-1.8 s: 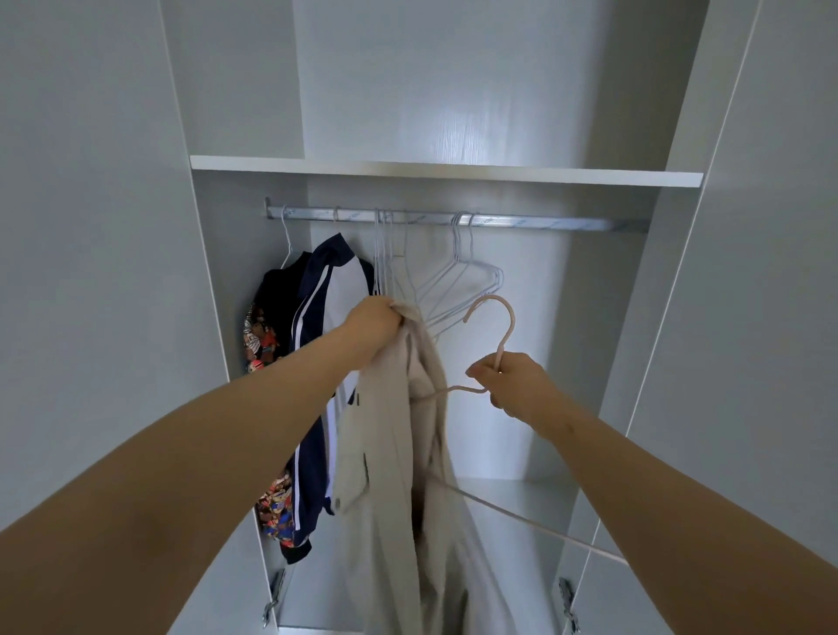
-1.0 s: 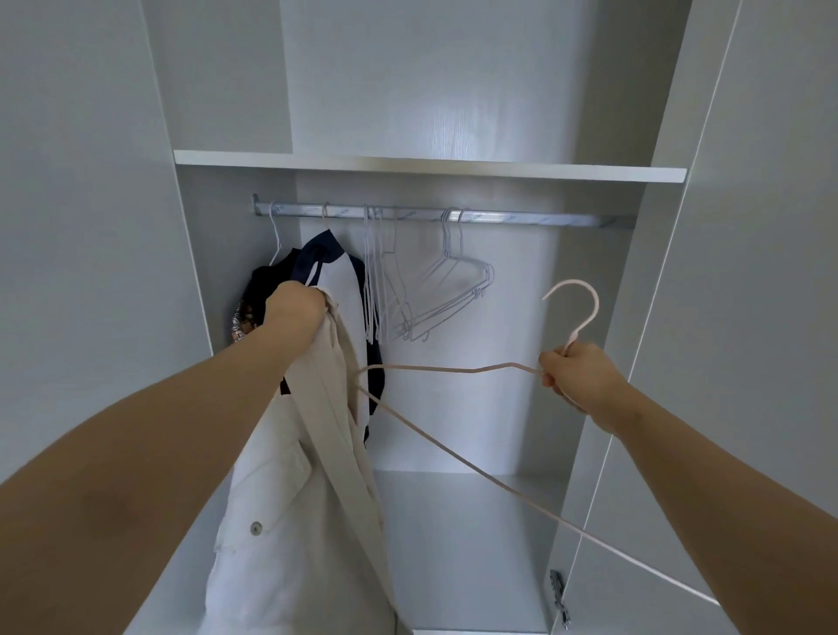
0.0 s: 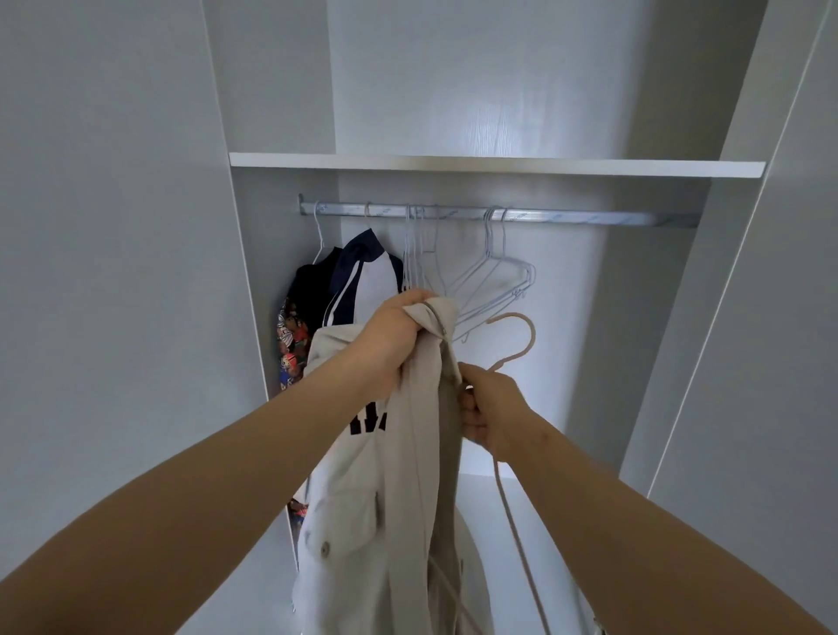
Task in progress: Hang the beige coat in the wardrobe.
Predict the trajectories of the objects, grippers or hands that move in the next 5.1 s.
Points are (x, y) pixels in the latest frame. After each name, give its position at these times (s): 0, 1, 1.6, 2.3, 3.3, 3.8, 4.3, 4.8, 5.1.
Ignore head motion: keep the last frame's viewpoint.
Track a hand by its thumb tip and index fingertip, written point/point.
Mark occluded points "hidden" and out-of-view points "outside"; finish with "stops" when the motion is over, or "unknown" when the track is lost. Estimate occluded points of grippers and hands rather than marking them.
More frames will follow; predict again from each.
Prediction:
beige coat with black lettering: (386, 484) (422, 479) (389, 443) (355, 429) (357, 448) (425, 450) (417, 458) (436, 468) (443, 472)
pink hanger: (478, 406) (520, 362) (442, 254) (407, 225) (374, 302) (433, 262) (442, 277) (455, 274) (466, 273)
left hand: (432, 308)/(449, 309) (463, 309)/(442, 326) (376, 228)/(375, 250) (345, 204)/(349, 231) (312, 258)/(277, 291) (377, 267)/(359, 280) (387, 289)/(369, 301) (391, 303)/(380, 286) (434, 277)/(402, 292)
right hand: (458, 379)/(472, 390) (560, 316)/(514, 350) (513, 406)/(500, 395) (421, 401)/(415, 364) (510, 322)/(499, 333) (461, 290)/(469, 315) (472, 309)/(482, 333) (487, 305)/(520, 316) (498, 309)/(522, 323)

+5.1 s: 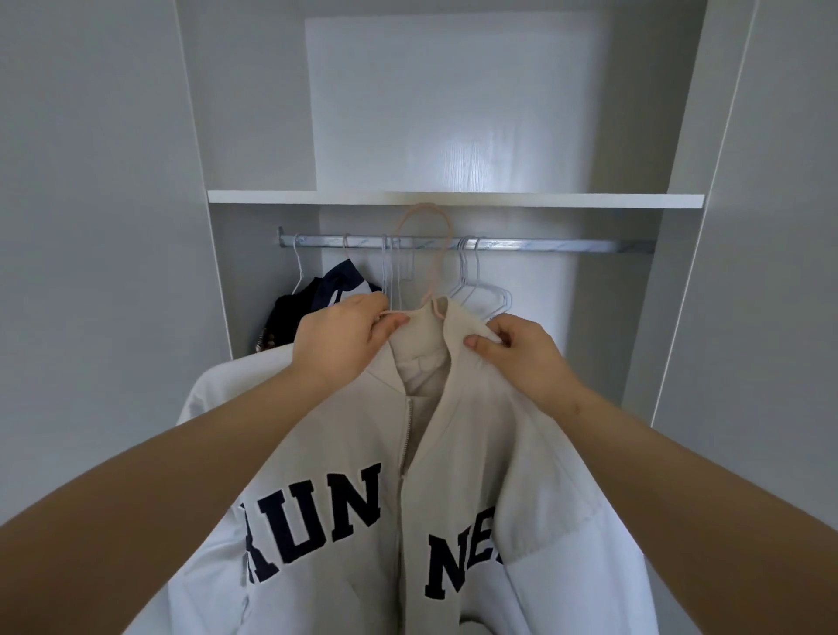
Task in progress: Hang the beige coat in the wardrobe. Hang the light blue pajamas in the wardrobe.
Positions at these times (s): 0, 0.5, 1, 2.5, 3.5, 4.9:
beige coat with black lettering: (412, 498) (391, 476) (368, 486) (537, 390) (574, 361) hidden
pink hanger: (432, 300) (397, 274) (387, 287) (538, 290) (577, 277) hidden
left hand: (401, 305)/(371, 320) (371, 274)/(346, 297) (363, 288)/(332, 312) (454, 294)/(457, 292) (516, 280)/(521, 276) unknown
right hand: (463, 334)/(486, 347) (523, 360)/(529, 333) (483, 344)/(477, 358) (542, 309)/(546, 318) (587, 295)/(586, 300) unknown

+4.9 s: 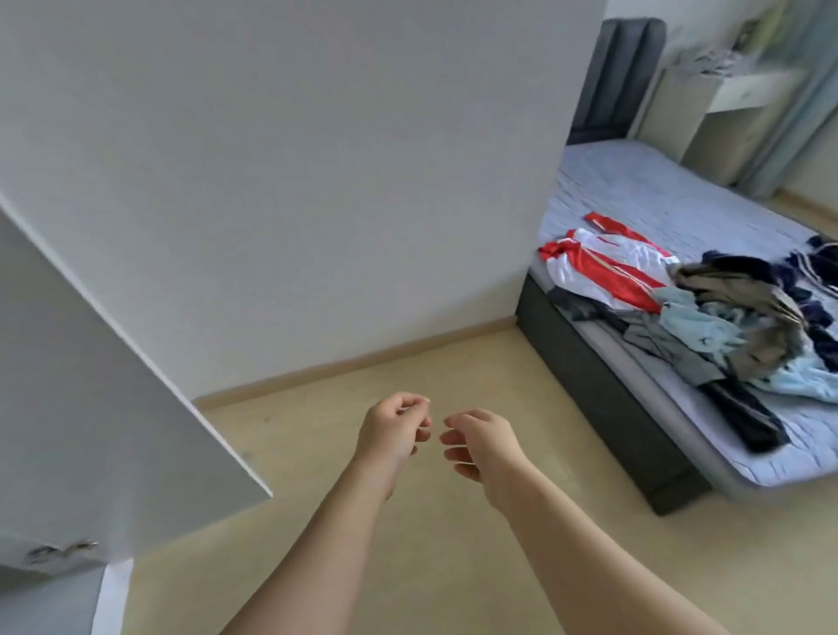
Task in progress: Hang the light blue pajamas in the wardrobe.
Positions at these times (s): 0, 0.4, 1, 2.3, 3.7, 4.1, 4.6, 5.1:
light blue fleece pajama top: (720, 340) (720, 340) (720, 340) (720, 340) (834, 233) outside outside outside
left hand: (424, 403)/(432, 405) (640, 395)/(656, 397) (769, 308)/(780, 311) (726, 311)/(725, 300) outside outside outside outside
right hand: (450, 424)/(445, 426) (667, 429)/(661, 426) (801, 346)/(800, 343) (741, 334)/(741, 329) outside outside outside outside

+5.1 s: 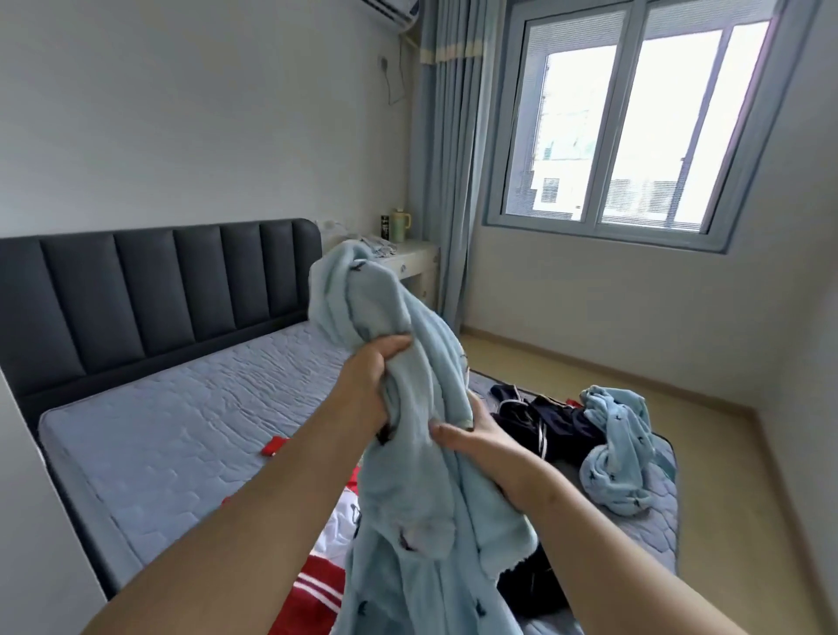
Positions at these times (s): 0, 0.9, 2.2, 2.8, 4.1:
light blue fleece pajama top: (419, 471) (390, 468) (348, 417) (268, 446) hidden
left hand: (416, 339)/(426, 350) (410, 373)/(393, 338) (296, 344)/(289, 347) (161, 235)/(175, 226) unknown
right hand: (418, 437)/(430, 386) (435, 277)/(433, 284) (352, 264)/(348, 261) (334, 248)/(336, 241) unknown

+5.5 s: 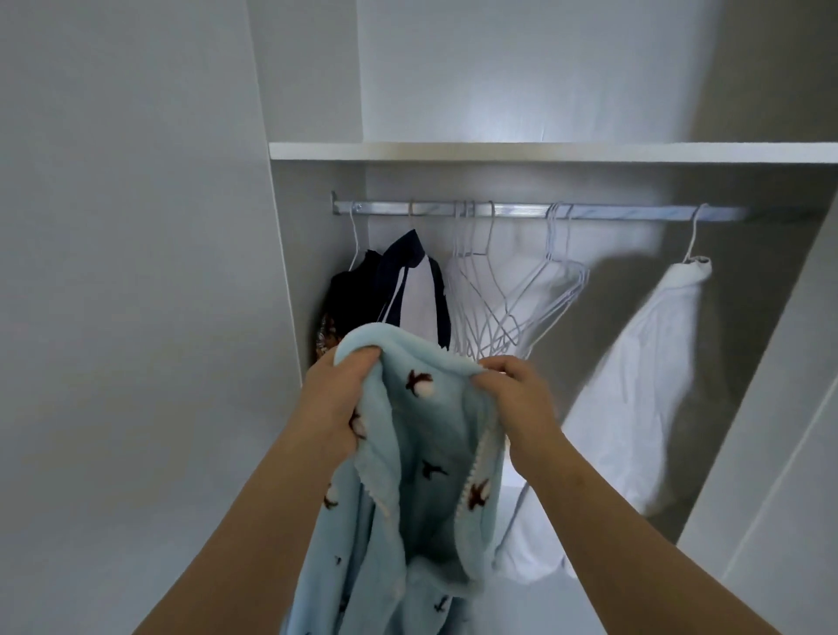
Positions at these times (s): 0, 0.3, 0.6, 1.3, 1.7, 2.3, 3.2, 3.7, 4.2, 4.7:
light blue fleece pajama top: (399, 484) (371, 441) (376, 418) (380, 401) (383, 396) (386, 416) (408, 445) (513, 497) (505, 498) (444, 468)
white hanger: hidden hidden hidden (456, 279) (453, 278) (450, 297) (410, 310) (554, 359) (606, 370) (614, 376)
left hand: (374, 338)/(381, 338) (361, 326)/(368, 328) (355, 312)/(360, 319) (341, 304)/(346, 319) (345, 301)/(347, 316) (365, 313)/(370, 325) (431, 289)/(429, 315) (560, 347)/(546, 354) (526, 394)/(505, 369) (455, 308)/(448, 317)
right hand: (470, 375)/(469, 370) (447, 312)/(439, 313) (453, 320)/(455, 313) (468, 320)/(467, 306) (463, 293)/(466, 291) (455, 288)/(453, 296) (472, 384)/(488, 413) (563, 373)/(554, 366) (601, 326)/(602, 338) (613, 347)/(609, 355)

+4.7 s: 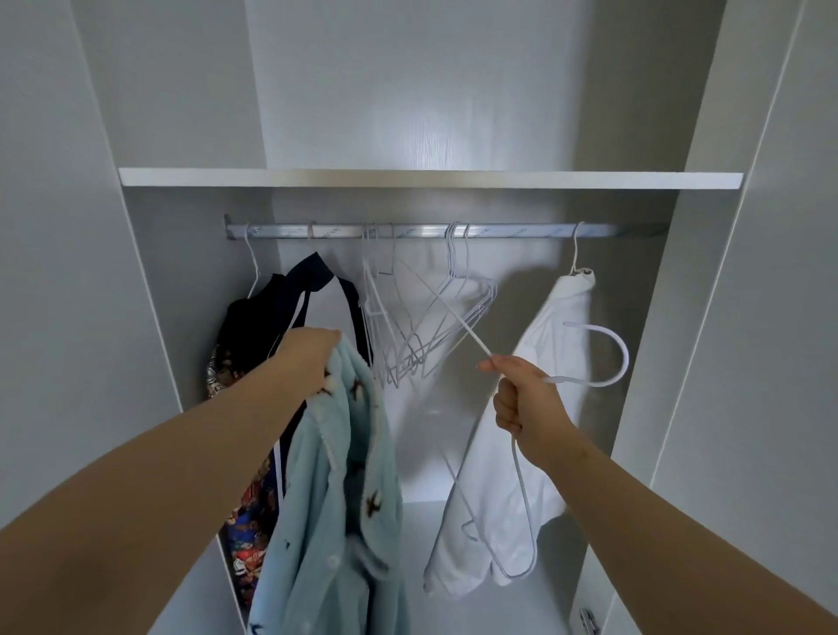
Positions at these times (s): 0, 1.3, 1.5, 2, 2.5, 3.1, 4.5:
light blue fleece pajama top: (338, 504) (367, 517) (368, 496) (324, 462) (320, 481) (340, 503) (382, 501)
white hanger: (491, 393) (464, 418) (506, 398) (400, 276) (310, 333) (309, 377) (407, 378)
left hand: (344, 334)/(342, 342) (433, 392)/(420, 365) (400, 334)/(384, 314) (344, 262)/(333, 243) (257, 336)/(251, 294) (310, 347)/(289, 313) (317, 328)/(297, 322)
right hand: (491, 364)/(485, 372) (452, 385)/(461, 399) (501, 365)/(507, 372) (406, 488)/(408, 487) (490, 352)/(444, 382) (474, 402)/(471, 402) (475, 398)/(470, 403)

